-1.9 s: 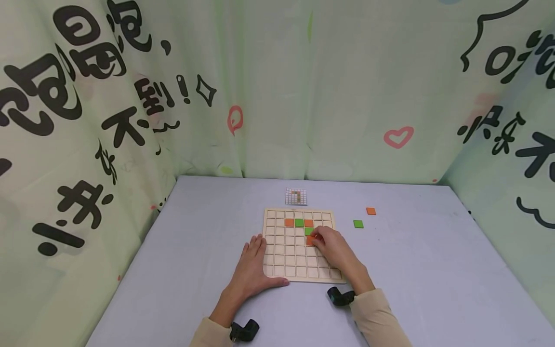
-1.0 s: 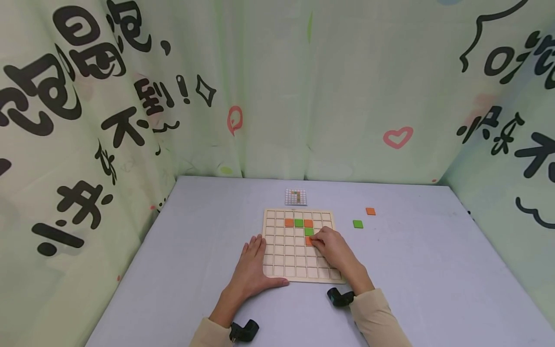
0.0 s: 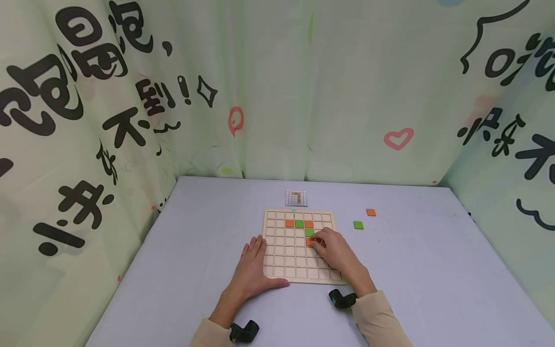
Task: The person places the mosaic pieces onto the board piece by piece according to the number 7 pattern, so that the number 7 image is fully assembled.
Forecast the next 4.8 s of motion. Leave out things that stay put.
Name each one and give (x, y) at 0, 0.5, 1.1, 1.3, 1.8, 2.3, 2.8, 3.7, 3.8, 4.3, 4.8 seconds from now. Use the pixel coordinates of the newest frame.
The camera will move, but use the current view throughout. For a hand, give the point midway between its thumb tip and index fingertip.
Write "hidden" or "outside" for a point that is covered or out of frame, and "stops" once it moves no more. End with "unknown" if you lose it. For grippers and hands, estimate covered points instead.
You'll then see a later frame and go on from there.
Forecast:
right hand: (317, 240) (322, 236) (331, 231) (335, 230) (345, 226) (354, 226) (359, 224) stops

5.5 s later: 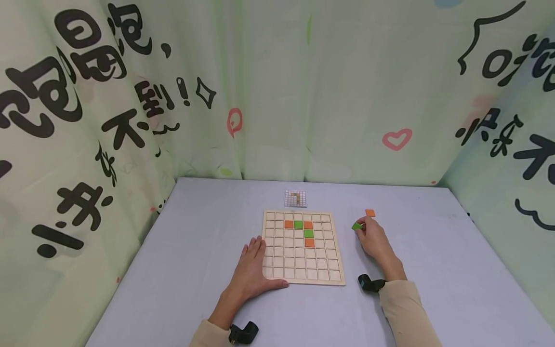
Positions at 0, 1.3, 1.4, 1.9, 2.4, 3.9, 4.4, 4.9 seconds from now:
green square mosaic tile: (357, 227) (354, 227) (353, 228) (348, 230) (344, 230) (323, 240) (316, 246) (313, 249)
right hand: (363, 225) (360, 226) (360, 227) (356, 227) (352, 228) (330, 239) (323, 244) (320, 247)

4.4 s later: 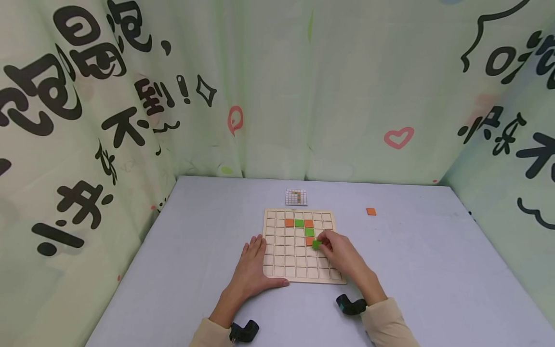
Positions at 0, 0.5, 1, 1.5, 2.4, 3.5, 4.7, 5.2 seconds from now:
right hand: (324, 243) (321, 246) (320, 247) (318, 249) (319, 249) (322, 241) (343, 222) (349, 220)

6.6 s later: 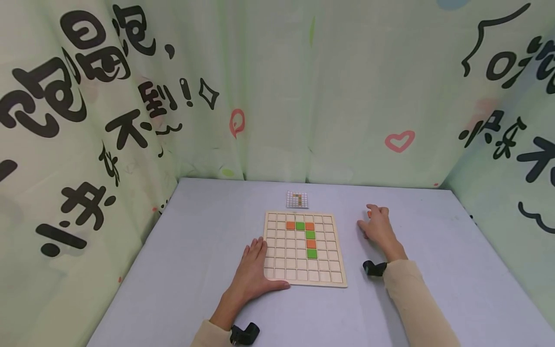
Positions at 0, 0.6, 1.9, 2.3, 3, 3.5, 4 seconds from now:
orange square mosaic tile: hidden hidden (366, 220) (365, 223) (363, 225) (359, 225) (350, 229)
right hand: (370, 213) (374, 214) (374, 220) (373, 222) (370, 223) (364, 223) (357, 228)

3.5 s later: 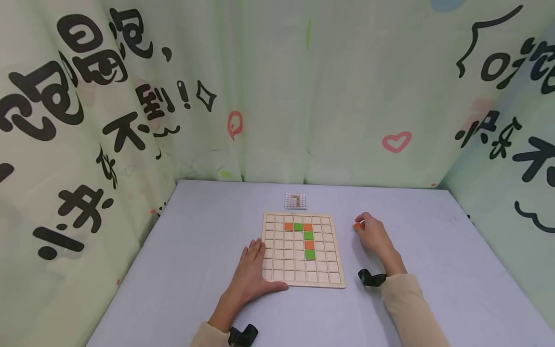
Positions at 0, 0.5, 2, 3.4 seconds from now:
orange square mosaic tile: (357, 226) (348, 230) (324, 254) (312, 263)
right hand: (362, 223) (355, 228) (330, 251) (319, 261)

